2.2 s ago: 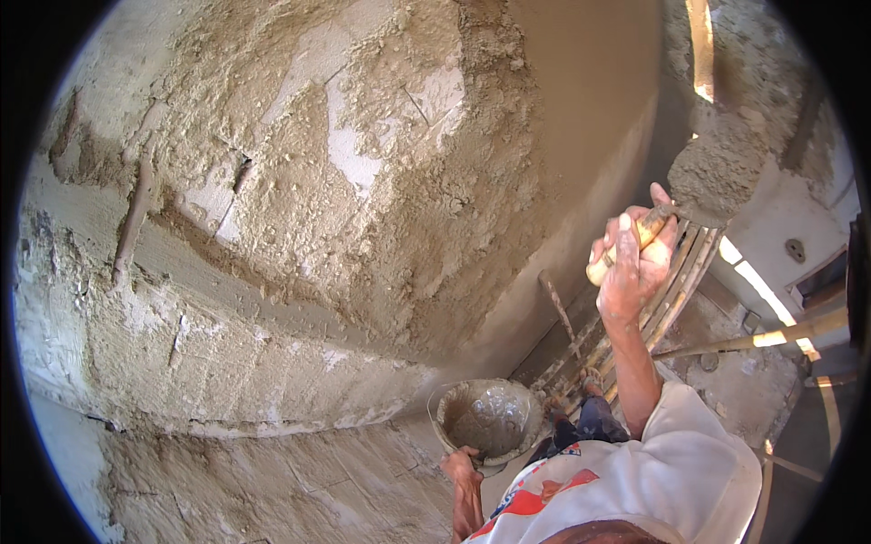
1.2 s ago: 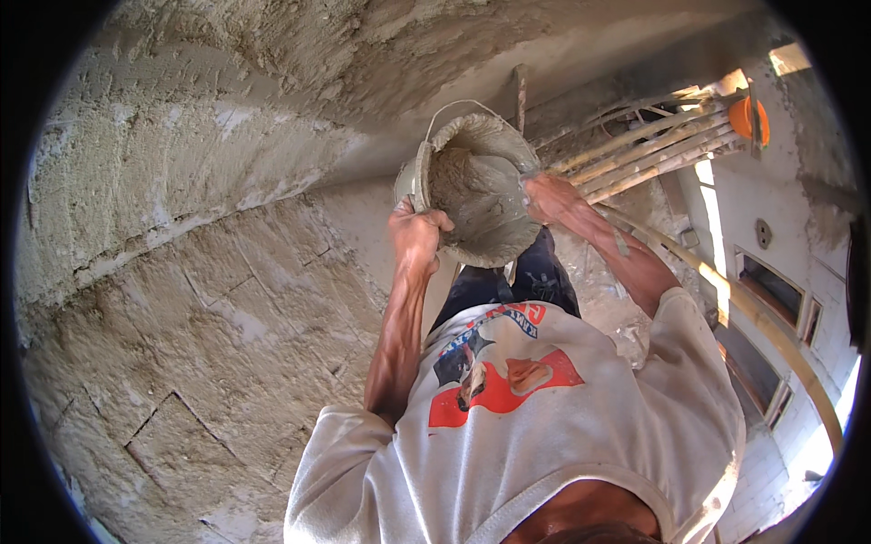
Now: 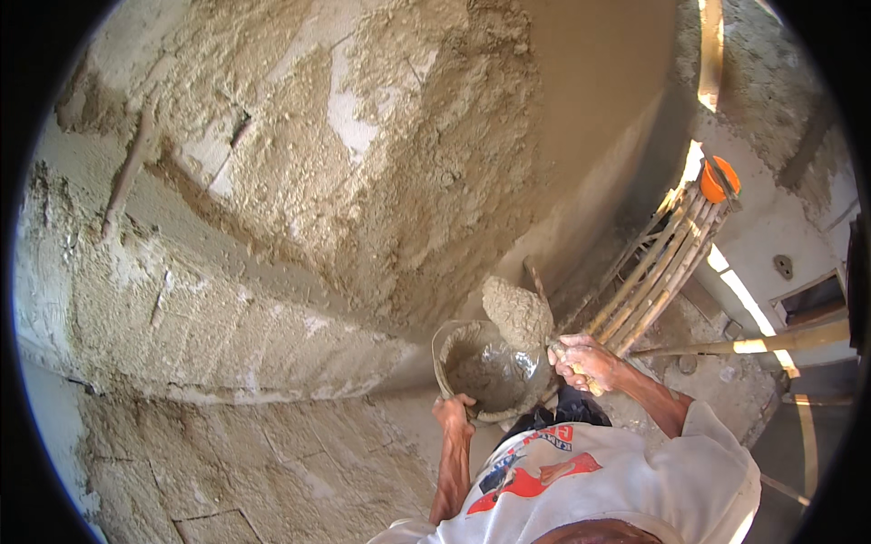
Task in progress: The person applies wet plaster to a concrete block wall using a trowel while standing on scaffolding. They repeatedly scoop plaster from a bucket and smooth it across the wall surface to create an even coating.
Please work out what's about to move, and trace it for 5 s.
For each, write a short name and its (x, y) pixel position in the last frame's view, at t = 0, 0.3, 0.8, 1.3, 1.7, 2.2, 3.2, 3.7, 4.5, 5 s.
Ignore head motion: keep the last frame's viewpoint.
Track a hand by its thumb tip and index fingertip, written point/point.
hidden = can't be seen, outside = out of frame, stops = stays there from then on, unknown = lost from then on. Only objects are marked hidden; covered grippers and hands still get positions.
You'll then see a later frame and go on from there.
metal trowel with wooden handle: (532, 326) (691, 155) (446, 194) (539, 358) (536, 373) (535, 351) (405, 49) (526, 346) (584, 311) (570, 337)
plaster-coated bucket with wire handle: (491, 370) (469, 385) (468, 401) (497, 362) (515, 345) (509, 349) (459, 405) (491, 367) (560, 285) (547, 324)
left hand: (468, 400)/(458, 395) (453, 411)/(443, 408) (450, 431)/(444, 428) (477, 386)/(469, 373) (490, 353)/(483, 344) (491, 378)/(481, 373) (443, 428)/(445, 427) (479, 392)/(471, 386) (543, 297)/(531, 292) (540, 355)/(525, 352)
right hand: (561, 357)/(557, 362) (649, 214)/(650, 175) (465, 240)/(458, 227) (567, 364)/(569, 358) (552, 380)/(553, 372) (559, 367)/(562, 373) (418, 105)/(414, 82) (558, 351)/(552, 339) (611, 297)/(606, 292) (590, 330)/(587, 317)

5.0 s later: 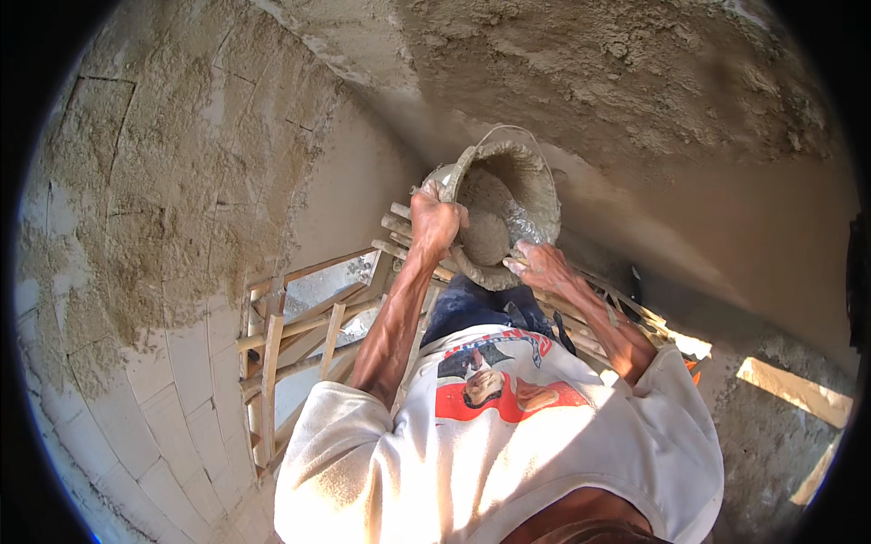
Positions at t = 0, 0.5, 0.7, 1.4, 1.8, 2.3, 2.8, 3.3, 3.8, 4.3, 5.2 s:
metal trowel with wooden handle: (495, 243) (429, 174) (481, 23) (490, 192) (527, 247) (530, 280) (488, 239) outside (536, 209) (550, 277) (611, 21)
plaster-coated bucket with wire handle: (498, 211) (402, 224) (395, 236) (456, 214) (529, 216) (528, 248) (446, 271) (427, 289) (503, 247) (581, 249) (477, 275)
left hand: (460, 217)/(456, 199) (384, 259)/(370, 249) (374, 268)/(366, 258) (429, 240)/(412, 222) (499, 222)/(494, 200) (494, 265)/(481, 249) (429, 308)/(416, 305) (407, 321)/(398, 313) (483, 267)/(475, 237) (545, 248)/(541, 234) (459, 312)/(441, 301)
right hand: (510, 263)/(523, 255) (483, 186)/(497, 180) (517, 18)/(531, 34) (523, 221)/(521, 209) (550, 253)/(552, 243) (556, 290)/(561, 278) (548, 253)/(553, 237) outside/(686, 17) (562, 238)/(560, 229) (572, 287)/(571, 277) (658, 40)/(660, 56)

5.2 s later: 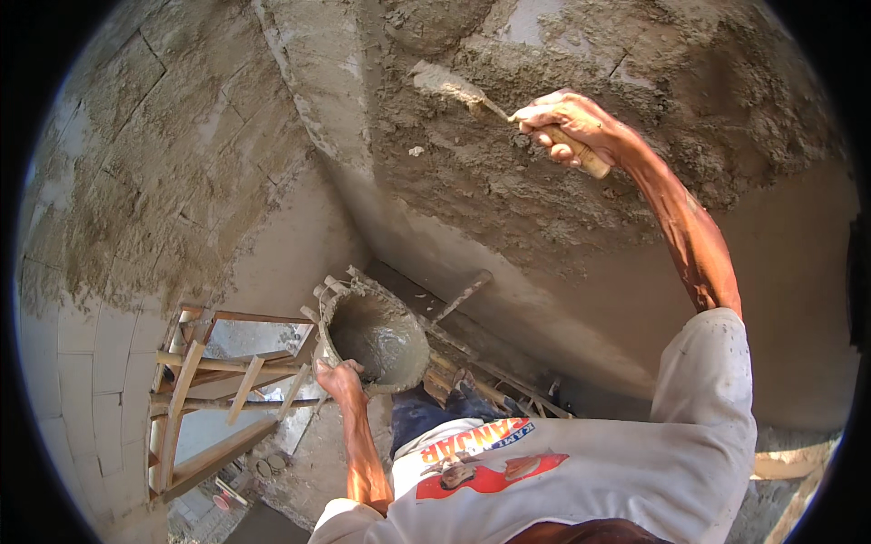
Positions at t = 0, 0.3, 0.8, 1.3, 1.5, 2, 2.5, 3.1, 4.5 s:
metal trowel with wooden handle: (490, 106) (578, 167) (464, 307) (490, 322) (489, 343) (461, 372) (473, 340) (612, 213) (453, 338)
plaster-coated bucket with wire handle: (374, 339) (377, 346) (463, 322) (476, 327) (489, 333) (477, 341) (408, 342) (384, 348) (484, 308)
left hand: (352, 368)/(338, 356) (346, 371)/(337, 357) (428, 333)/(422, 308) (437, 323)/(431, 306) (458, 331)/(451, 313) (440, 337)/(437, 317) (378, 366)/(355, 353) (355, 369)/(343, 359) (453, 297)/(445, 278)
right hand: (529, 118)/(532, 133) (606, 192)/(602, 200) (481, 338)/(481, 327) (516, 356)/(516, 346) (517, 358)/(515, 349) (484, 387)/(484, 374) (519, 356)/(521, 338) (636, 250)/(630, 248) (469, 362)/(472, 348)

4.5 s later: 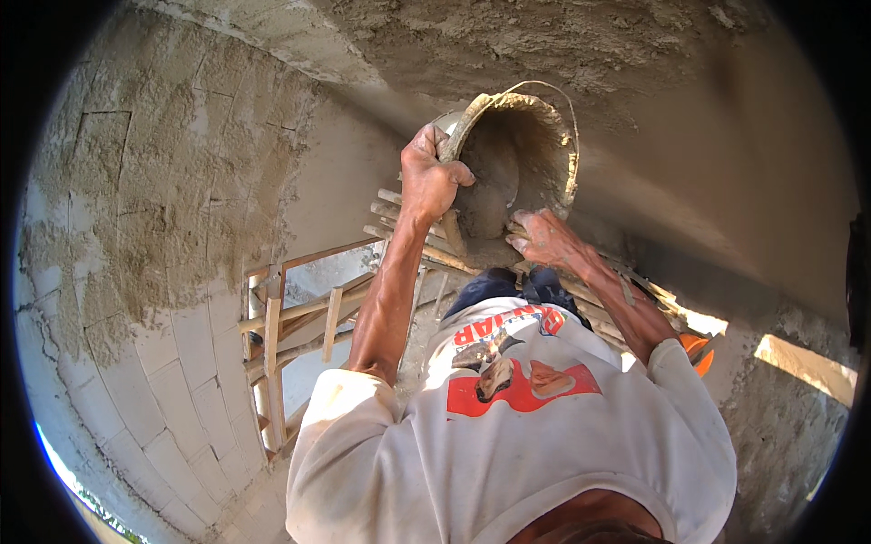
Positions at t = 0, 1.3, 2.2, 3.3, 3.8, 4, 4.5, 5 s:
metal trowel with wooden handle: (494, 218) (610, 152) (593, 210) (521, 263) (439, 158) outside (564, 207) (513, 224)
plaster-coated bucket with wire handle: (505, 177) (449, 241) (576, 233) (515, 228) (422, 278) (433, 295) (475, 256) (549, 209)
left hand: (468, 173)/(451, 154) (421, 271)/(407, 257) (534, 237)/(516, 224) (478, 237)/(456, 239) (415, 315)/(389, 311) (423, 327)/(399, 320) (451, 289)/(432, 275) (500, 232)/(480, 222)
right hand: (515, 240)/(518, 224) (634, 191)/(630, 191) (611, 250)/(609, 237) (552, 287)/(549, 262) (519, 138)/(526, 142) outside (594, 240)/(592, 229) (552, 245)/(546, 229)

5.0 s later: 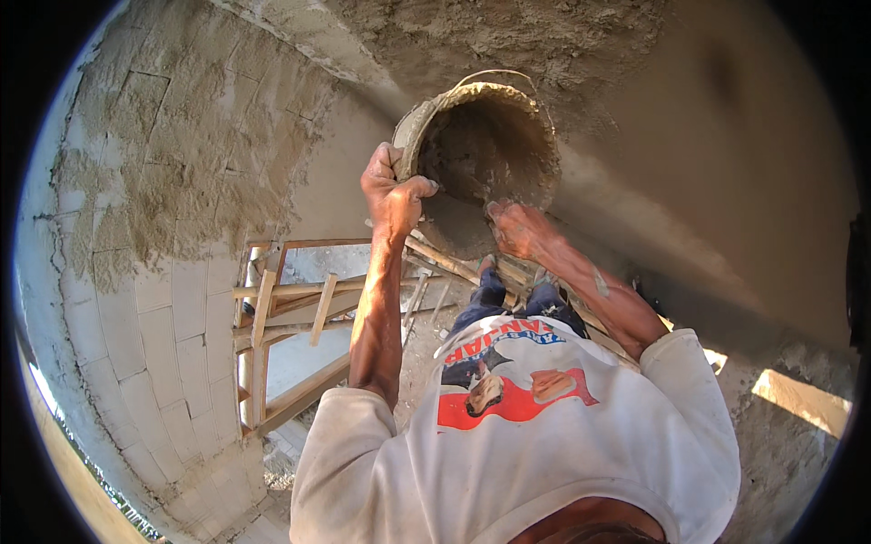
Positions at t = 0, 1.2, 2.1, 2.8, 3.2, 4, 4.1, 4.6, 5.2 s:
metal trowel with wooden handle: (471, 201) (457, 218) (330, 141) (585, 192) (513, 141) (493, 154) (529, 135) (476, 194) (452, 195)
plaster-coated bucket with wire handle: (479, 166) (457, 182) (394, 257) (453, 218) (498, 186) (473, 150) (476, 150) (487, 158) (435, 152)
left hand: (431, 185)/(411, 173) (420, 203)/(391, 197) (385, 286)/(361, 281) (425, 240)/(411, 229) (457, 181)/(442, 169) (418, 156)/(398, 149) (426, 162)/(405, 155) (438, 177)/(412, 161) (397, 176)/(379, 186)
right hand: (509, 225)/(505, 209) (485, 240)/(486, 225) (409, 118)/(422, 110) (599, 231)/(599, 220) (524, 171)/(526, 160) (524, 187)/(523, 175) (537, 180)/(537, 171) (498, 220)/(498, 209) (478, 227)/(485, 207)

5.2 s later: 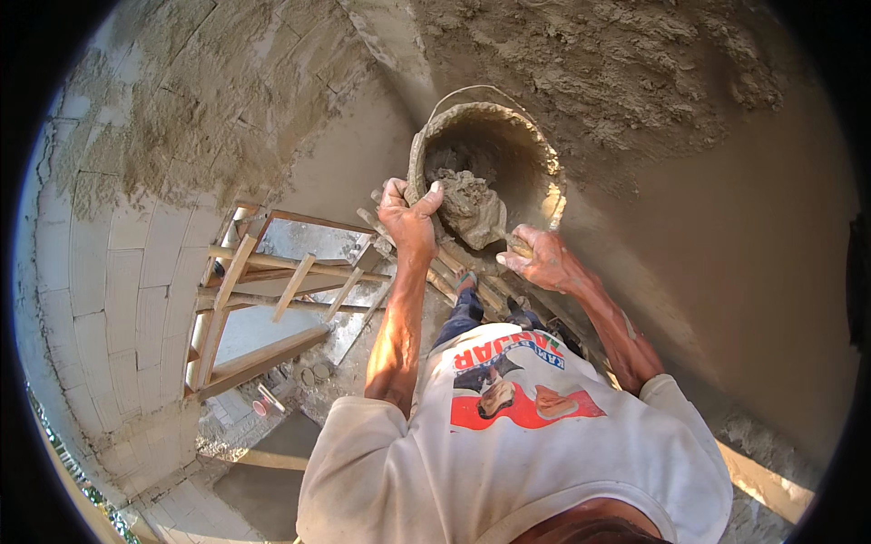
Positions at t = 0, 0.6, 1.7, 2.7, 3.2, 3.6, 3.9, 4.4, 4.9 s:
metal trowel with wooden handle: (485, 222) outside (526, 205) (542, 197) (501, 222) (499, 203) (433, 195) hidden (573, 253)
plaster-coated bucket with wire handle: (486, 177) (390, 276) (536, 188) (519, 186) (539, 188) (484, 177) (425, 233) (419, 287) (496, 221)
left hand: (440, 189)/(419, 193) (371, 287)/(358, 279) (490, 198)/(478, 182) (476, 209)/(453, 201) (492, 205)/(476, 186) (437, 194)/(418, 202) (403, 256)/(378, 246) (389, 301)/(377, 290) (457, 233)/(449, 213)
right hand: (504, 261)/(512, 241) outside (543, 250)/(546, 236) (548, 234)/(550, 224) (515, 254)/(517, 234) (523, 242)/(534, 229) (493, 224)/(510, 204) (819, 122)/(806, 107) (572, 300)/(577, 282)

